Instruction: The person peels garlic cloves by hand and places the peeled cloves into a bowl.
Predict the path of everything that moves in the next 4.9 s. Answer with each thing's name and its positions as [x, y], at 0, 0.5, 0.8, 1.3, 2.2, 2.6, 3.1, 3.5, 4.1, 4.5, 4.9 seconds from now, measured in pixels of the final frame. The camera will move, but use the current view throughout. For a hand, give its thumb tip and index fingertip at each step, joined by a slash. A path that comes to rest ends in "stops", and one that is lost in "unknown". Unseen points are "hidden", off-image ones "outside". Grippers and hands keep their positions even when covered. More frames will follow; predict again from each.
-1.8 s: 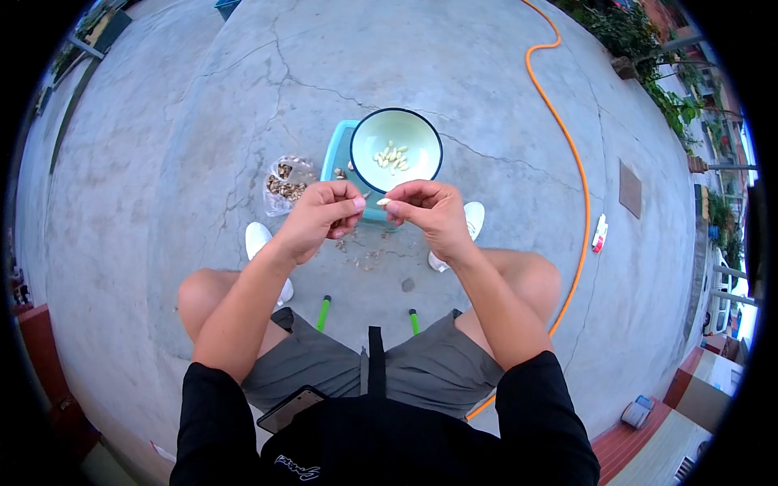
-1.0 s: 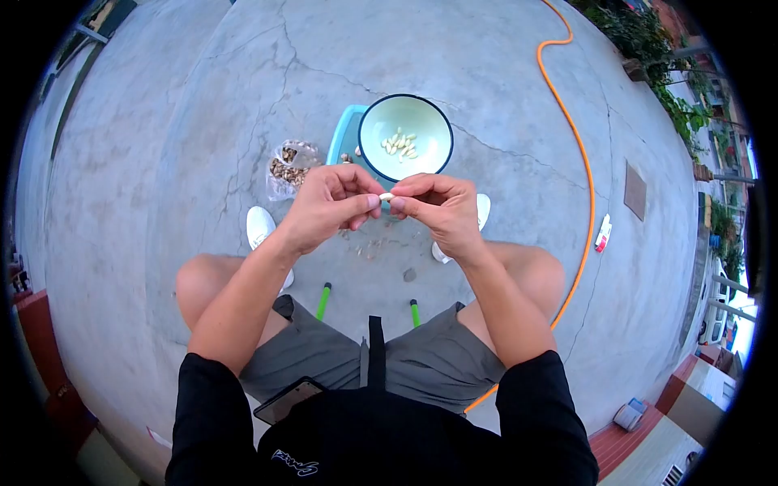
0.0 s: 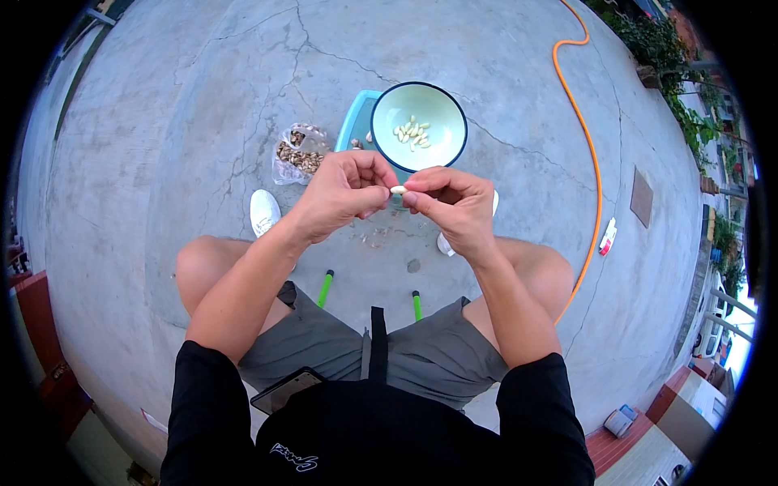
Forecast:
pale garlic clove: [397, 190] [404, 188] [417, 169] hidden hidden hidden hidden hidden hidden hidden hidden
small garlic clove: hidden hidden hidden [382, 169] hidden hidden [371, 173] [387, 177] [383, 180] [384, 187] [385, 188]
left hand: [389, 192]/[393, 186] [394, 184]/[392, 185] [395, 184]/[389, 193] [400, 234]/[395, 233] [364, 260]/[367, 256] [349, 234]/[347, 225] [367, 179]/[369, 168] [377, 177]/[379, 177] [371, 180]/[375, 176] [366, 184]/[369, 182] [372, 186]/[374, 183]
right hand: [409, 196]/[410, 184] [414, 187]/[411, 178] [433, 155]/[427, 159] [446, 133]/[436, 142] [381, 186]/[377, 169] [379, 180]/[378, 176] [378, 172]/[377, 165] [397, 177]/[394, 169] [395, 178]/[390, 174] [398, 182]/[392, 180] [399, 183]/[393, 181]

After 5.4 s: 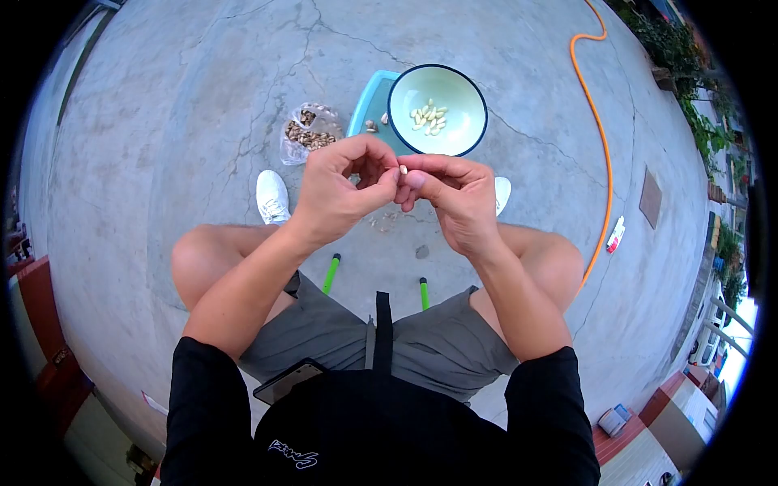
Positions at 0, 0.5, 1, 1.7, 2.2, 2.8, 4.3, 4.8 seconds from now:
left hand: [392, 173]/[391, 168] [399, 184]/[397, 177] [398, 173]/[402, 160] [400, 172]/[405, 161] [397, 170]/[401, 164] [394, 168]/[397, 167] [395, 174]/[399, 165] [395, 177]/[393, 171]
right hand: [413, 175]/[402, 158] [419, 170]/[411, 157] [429, 163]/[425, 158] [429, 167]/[421, 158] [423, 172]/[417, 161] [425, 177]/[419, 167] [418, 184]/[422, 176] [418, 187]/[421, 176]

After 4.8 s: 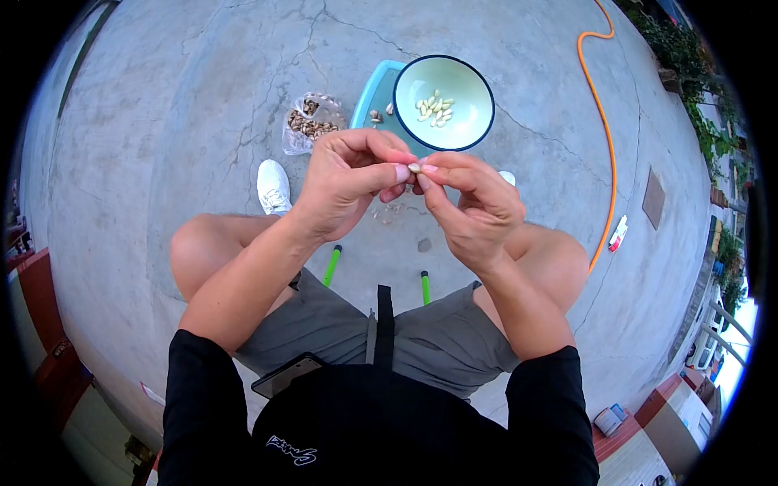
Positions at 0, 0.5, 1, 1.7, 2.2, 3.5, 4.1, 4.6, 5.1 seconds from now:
right hand: [425, 179]/[429, 168] [426, 173]/[433, 162] [424, 172]/[434, 164] [423, 164]/[416, 159] [426, 162]/[426, 155] [424, 167]/[424, 163] [427, 164]/[424, 163] [427, 163]/[425, 160] [424, 169]/[425, 166]

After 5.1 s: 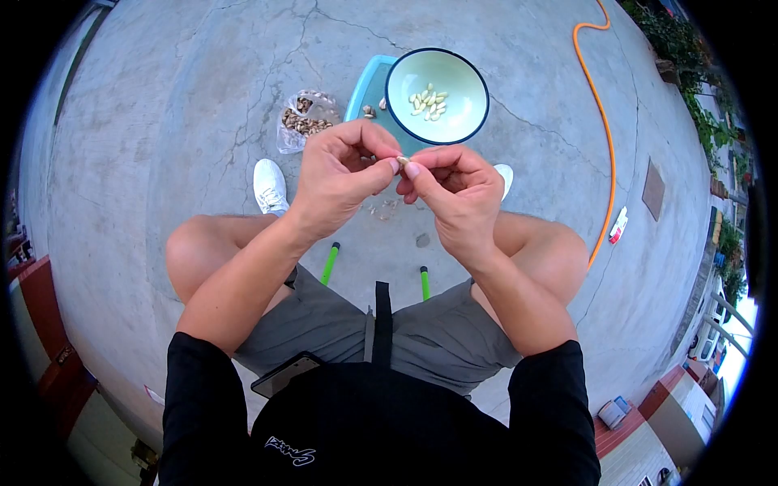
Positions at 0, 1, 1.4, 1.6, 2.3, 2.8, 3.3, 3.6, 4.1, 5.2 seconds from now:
left hand: [396, 160]/[391, 155] [396, 162]/[390, 157] [399, 161]/[395, 153] [398, 163]/[395, 155] [393, 156]/[391, 151] [391, 159]/[389, 153] [385, 152]/[389, 146] [402, 156]/[408, 141] [395, 146]/[393, 142] [373, 132]/[376, 130]
right hand: [413, 163]/[415, 160] [411, 163]/[410, 162] [415, 159]/[412, 159] [414, 161]/[412, 160] [408, 167]/[414, 160] [408, 165]/[405, 162] [419, 157]/[408, 158] [420, 154]/[407, 158] [418, 151]/[403, 146] [453, 426]/[429, 421]

